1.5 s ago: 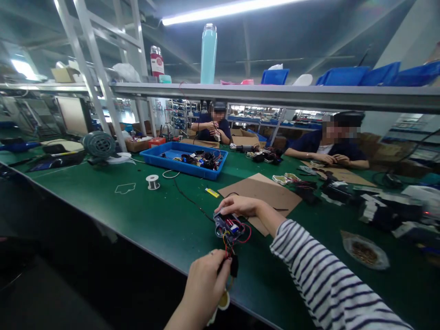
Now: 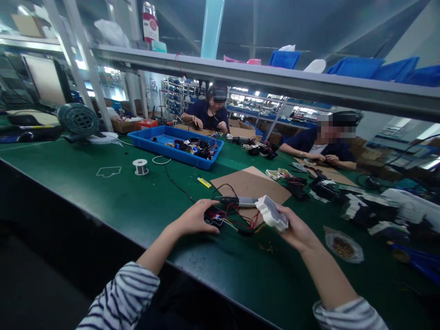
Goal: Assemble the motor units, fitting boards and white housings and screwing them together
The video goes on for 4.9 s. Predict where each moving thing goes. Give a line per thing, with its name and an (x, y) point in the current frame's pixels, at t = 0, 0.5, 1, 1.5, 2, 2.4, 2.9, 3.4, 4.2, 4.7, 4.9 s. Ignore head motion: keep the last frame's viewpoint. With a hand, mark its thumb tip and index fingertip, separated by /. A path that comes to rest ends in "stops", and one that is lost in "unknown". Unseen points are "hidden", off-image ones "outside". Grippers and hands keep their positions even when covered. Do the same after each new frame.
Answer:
black motor housing with wires: (214, 217) (216, 232) (214, 228) (217, 230) (216, 226) (214, 225) (214, 229) (213, 226) (219, 235) (216, 229) (217, 226)
white cover with circuit board: (272, 214) (258, 215) (265, 223) (261, 227) (252, 217) (235, 236) (228, 250) stops
left hand: (217, 232)/(218, 201) (218, 250)/(218, 218) (219, 245)/(213, 216) (219, 246)/(226, 227) (221, 241)/(224, 224) (219, 240)/(215, 217) (221, 246)/(219, 220) (216, 226)/(216, 222) (220, 248)/(216, 229) (204, 238)/(208, 227) (205, 237)/(213, 228)
right hand: (274, 206)/(269, 204) (261, 207)/(260, 206) (249, 248)/(244, 235) (253, 244)/(252, 227) (252, 206)/(249, 205) (239, 228)/(238, 231) (220, 222)/(219, 215) (221, 221)/(217, 219) (222, 231)/(217, 230) (221, 234)/(217, 216) (227, 227)/(224, 224)

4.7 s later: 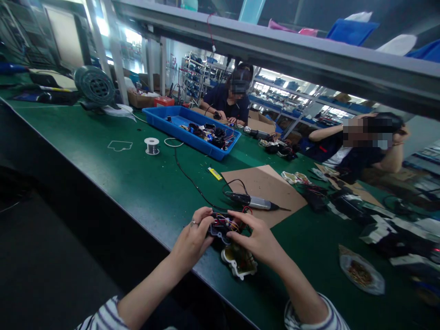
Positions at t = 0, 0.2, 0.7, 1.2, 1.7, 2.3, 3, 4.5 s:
black motor housing with wires: (223, 226) (224, 224) (229, 229) (232, 221) (230, 216) (218, 216) (217, 234) (218, 233)
white cover with circuit board: (239, 260) (239, 260) (239, 260) (244, 255) (247, 251) (240, 265) stops
left hand: (208, 232)/(215, 222) (210, 232)/(220, 224) (232, 243)/(234, 223) (241, 230)/(236, 213) (232, 209)/(230, 213) (227, 216)/(225, 200) (225, 254)/(221, 218) (223, 249)/(223, 230)
right hand: (228, 233)/(226, 213) (235, 227)/(232, 223) (234, 219)/(233, 222) (259, 216)/(250, 221) (246, 215)/(249, 210) (224, 213)/(223, 210) (223, 228)/(218, 222) (224, 235)/(218, 225)

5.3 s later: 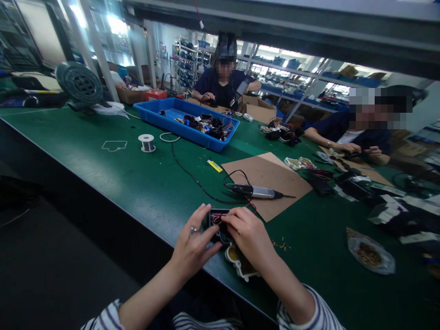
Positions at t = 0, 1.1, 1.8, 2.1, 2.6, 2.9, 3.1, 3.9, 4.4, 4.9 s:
white cover with circuit board: (241, 261) (241, 261) (241, 261) (251, 252) (245, 250) (243, 255) stops
left hand: (219, 240)/(220, 228) (220, 222)/(222, 217) (221, 223)/(224, 219) (221, 224)/(225, 219) (222, 225)/(225, 223) (221, 225)/(225, 222) (219, 228)/(222, 218) (219, 222)/(220, 223) (214, 226)/(214, 216) (215, 233)/(214, 217)
right hand: (228, 222)/(221, 219) (222, 222)/(223, 223) (243, 229)/(243, 224) (254, 227)/(256, 231) (237, 229)/(230, 230) (229, 221)/(224, 222) (225, 220)/(220, 220) (228, 222)/(225, 219) (220, 215)/(220, 218) (219, 215)/(219, 216)

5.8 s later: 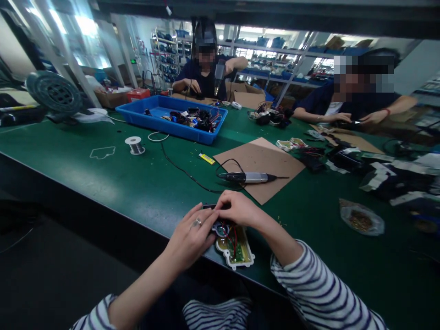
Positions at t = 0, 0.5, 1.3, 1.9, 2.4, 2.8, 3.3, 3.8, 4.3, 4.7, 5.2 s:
white cover with circuit board: (235, 247) (235, 247) (249, 226) (242, 226) hidden hidden hidden hidden (237, 214) (239, 212) (233, 197)
left hand: (215, 232)/(220, 214) (215, 224)/(222, 214) (216, 226)/(225, 214) (216, 227)/(223, 217) (214, 226)/(218, 217) (209, 224)/(214, 213) (208, 225)/(210, 208) (208, 224)/(213, 215) (215, 220)/(221, 209) (215, 220)/(221, 209) (220, 222)/(237, 213)
right hand: (214, 213)/(216, 212) (228, 207)/(223, 203) (248, 215)/(245, 216) (219, 213)/(216, 214) (219, 222)/(218, 219) (218, 213)/(216, 212) (217, 212)/(216, 214) (217, 213)/(218, 215) (236, 206)/(229, 188) (242, 228)/(237, 194) (224, 191)/(225, 198)

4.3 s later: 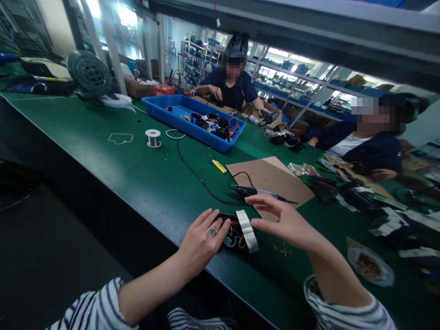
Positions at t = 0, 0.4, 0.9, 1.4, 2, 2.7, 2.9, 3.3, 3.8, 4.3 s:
white cover with circuit board: (247, 231) (247, 229) (245, 213) (233, 210) (226, 209) stops
left hand: (223, 232)/(230, 221) (223, 232)/(229, 222) (227, 235)/(247, 230) (223, 233)/(233, 222) (224, 232)/(231, 222) (223, 238)/(229, 227) (221, 240)/(228, 228) (223, 242)/(232, 231) stops
right hand: (247, 222)/(241, 202) (248, 247)/(246, 208) (237, 204)/(234, 210) (236, 215)/(234, 195) (236, 227)/(235, 218) (236, 229)/(233, 226) (235, 230)/(232, 227) (229, 227)/(226, 227) (239, 230)/(234, 229) (241, 247)/(231, 231)

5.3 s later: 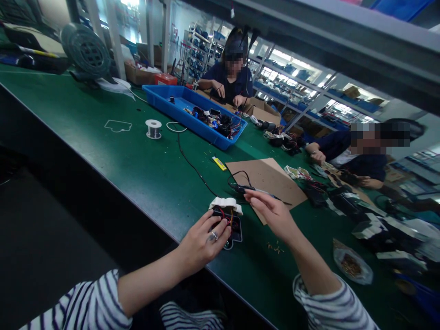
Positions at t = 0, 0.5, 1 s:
white cover with circuit board: (226, 204) (224, 205) (242, 216)
right hand: (252, 200)/(244, 193) (225, 203)/(219, 210) (239, 227)/(238, 200)

